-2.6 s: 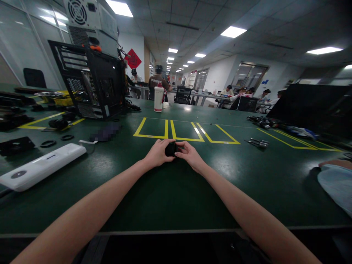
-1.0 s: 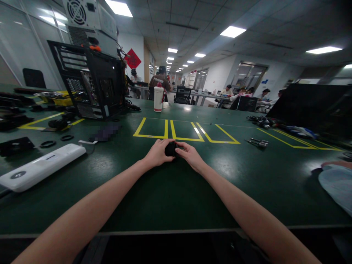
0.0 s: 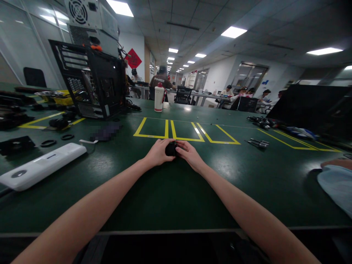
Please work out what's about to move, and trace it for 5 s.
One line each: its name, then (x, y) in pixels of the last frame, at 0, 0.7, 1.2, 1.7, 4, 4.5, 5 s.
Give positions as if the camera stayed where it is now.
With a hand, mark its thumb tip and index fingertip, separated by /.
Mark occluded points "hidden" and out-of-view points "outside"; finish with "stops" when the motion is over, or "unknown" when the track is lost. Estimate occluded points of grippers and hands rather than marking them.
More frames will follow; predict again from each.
black computer mouse: (171, 149) (171, 149) (168, 148) (174, 149) (24, 213) (56, 190) (73, 196)
left hand: (174, 157)/(176, 141) (174, 157)/(176, 141) (174, 155)/(171, 142) (177, 153)/(173, 142) (44, 206)/(48, 184) (66, 191)/(69, 176) (87, 193)/(90, 180)
right hand: (178, 149)/(177, 144) (177, 152)/(177, 145) (178, 153)/(177, 148) (176, 157)/(175, 148) (28, 230)/(35, 194) (127, 244)/(117, 223) (168, 240)/(155, 237)

